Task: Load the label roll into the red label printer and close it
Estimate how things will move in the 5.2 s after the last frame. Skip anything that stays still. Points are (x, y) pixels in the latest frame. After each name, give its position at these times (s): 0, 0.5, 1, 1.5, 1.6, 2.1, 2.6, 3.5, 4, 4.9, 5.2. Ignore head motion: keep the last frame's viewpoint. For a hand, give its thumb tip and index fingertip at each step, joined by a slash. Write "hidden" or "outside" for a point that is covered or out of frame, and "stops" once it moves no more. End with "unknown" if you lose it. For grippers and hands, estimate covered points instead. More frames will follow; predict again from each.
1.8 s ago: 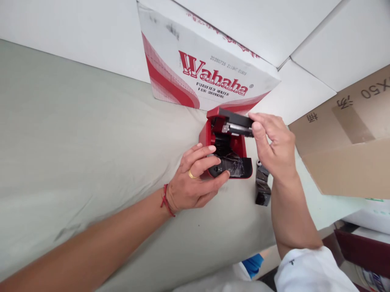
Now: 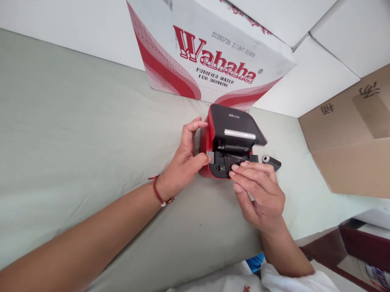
black label roll with white core: (232, 152) (232, 152) (227, 138) (287, 163) (271, 168) (242, 186) stops
black label roll with white core: (272, 163) (272, 163) (272, 163) (272, 163) (272, 163) (273, 162) (305, 199) (226, 130) (224, 139) hidden hidden
left hand: (214, 156)/(207, 126) (215, 157)/(208, 126) (213, 156)/(207, 127) (213, 156)/(208, 128) (213, 156)/(208, 128) (213, 156)/(208, 128) (213, 156)/(208, 128) (212, 156)/(207, 128) (212, 161)/(211, 136) (222, 185)/(234, 180) (216, 171)/(225, 143)
right hand: (238, 182)/(228, 175) (240, 137)/(233, 136) (235, 140)/(235, 137) (286, 169)/(282, 163) (275, 170)/(273, 166) (275, 162)/(270, 154) (300, 200)/(283, 183) (227, 133)/(218, 126) (247, 182)/(235, 175) (259, 143)/(243, 139) (253, 153)/(239, 148)

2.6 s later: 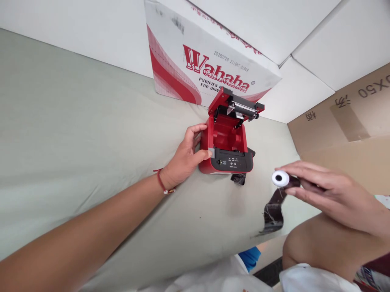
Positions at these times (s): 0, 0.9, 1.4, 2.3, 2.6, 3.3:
black label roll with white core: (285, 179) (223, 131) (222, 138) hidden hidden hidden
left hand: (212, 153)/(207, 129) (212, 153)/(207, 129) (212, 157)/(211, 135) (220, 179)/(231, 173) (216, 165)/(224, 140) (212, 151)/(206, 122)
right hand: (285, 187)/(271, 174) (224, 134)/(216, 128) (242, 175)/(231, 168) (251, 140)/(238, 138) (247, 149)/(235, 146) (236, 180)/(228, 167)

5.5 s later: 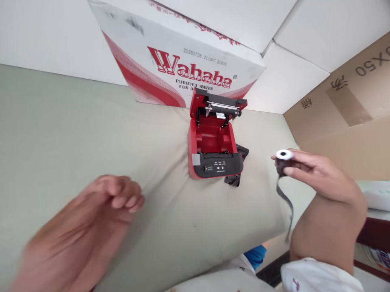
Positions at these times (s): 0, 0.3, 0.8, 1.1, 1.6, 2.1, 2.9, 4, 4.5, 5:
black label roll with white core: (242, 152) (242, 152) (263, 170) (226, 136) (210, 129) (207, 142) (207, 142) (207, 142) (207, 142) (211, 142)
black label roll with white core: (284, 161) (257, 155) (243, 187) stops
left hand: (114, 178)/(111, 195) (128, 147)/(116, 186) (176, 149)/(177, 150) (174, 156)/(173, 139) (181, 182)/(201, 171) (194, 186)/(213, 182) (218, 196)/(222, 196) (176, 161)/(199, 163) (179, 164)/(199, 161) (171, 141)/(179, 150)
right hand: (279, 168)/(275, 165) (259, 153)/(256, 149) (262, 172)/(250, 166) (230, 143)/(218, 133) (214, 133)/(206, 124) (230, 112)/(220, 106) (240, 157)/(215, 149) (238, 171)/(216, 167) (242, 162)/(224, 167) (218, 144)/(212, 142)

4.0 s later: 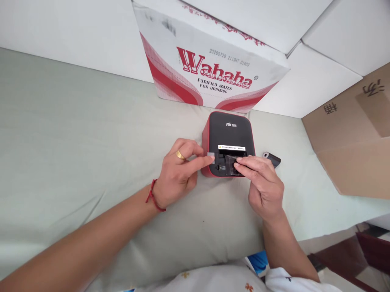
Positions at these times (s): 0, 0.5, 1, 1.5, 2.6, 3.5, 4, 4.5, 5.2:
black label roll with white core: (224, 141) (224, 141) (225, 141) (286, 146) (234, 198) stops
black label roll with white core: (272, 159) (272, 159) (272, 159) (272, 159) hidden (222, 145) stops
left hand: (194, 157)/(215, 160) (195, 160)/(214, 159) (190, 137)/(195, 146) (203, 147)/(199, 157) (192, 143)/(201, 142) (218, 187)/(235, 179) (217, 183)/(235, 180) (206, 167)/(219, 146) (208, 156)/(211, 139)
right hand: (252, 173)/(232, 167) (258, 164)/(239, 167) (232, 144)/(226, 141) (281, 155)/(280, 142) unknown

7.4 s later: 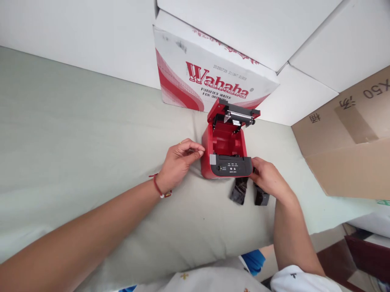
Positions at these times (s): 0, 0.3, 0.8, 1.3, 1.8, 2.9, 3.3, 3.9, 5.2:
black label roll with white core: (250, 170) (261, 179) (224, 142) (222, 143) hidden hidden hidden (222, 147) (252, 175)
left hand: (206, 152)/(205, 151) (200, 150)/(205, 150) (221, 186)/(233, 170) (219, 187)/(235, 182) (219, 189)/(234, 189) (201, 161)/(217, 162) (200, 155)/(213, 163) (197, 159)/(215, 152) (195, 159)/(212, 149)
right hand: (249, 173)/(241, 166) (268, 183)/(251, 174) (230, 143)/(220, 137) (244, 122)/(236, 117) (240, 152)/(229, 144) (237, 175)/(228, 165) (235, 174)/(229, 166) (230, 142)/(223, 137) (267, 162)/(262, 156)

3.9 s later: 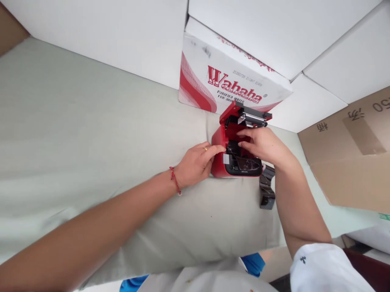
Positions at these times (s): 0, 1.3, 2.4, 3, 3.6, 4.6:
black label roll with white core: (233, 148) (263, 176) stops
black label roll with white core: (268, 173) (268, 173) (275, 151) (232, 141) (235, 145) hidden
left hand: (209, 157)/(227, 152) (207, 157)/(225, 149) (224, 175)/(240, 169) (227, 179)/(242, 175) (223, 175)/(236, 172) (225, 175)/(237, 172)
right hand: (241, 143)/(234, 139) (274, 166)/(269, 160) (274, 158)/(264, 144) (238, 142)/(229, 136) (276, 116)/(274, 101) unknown

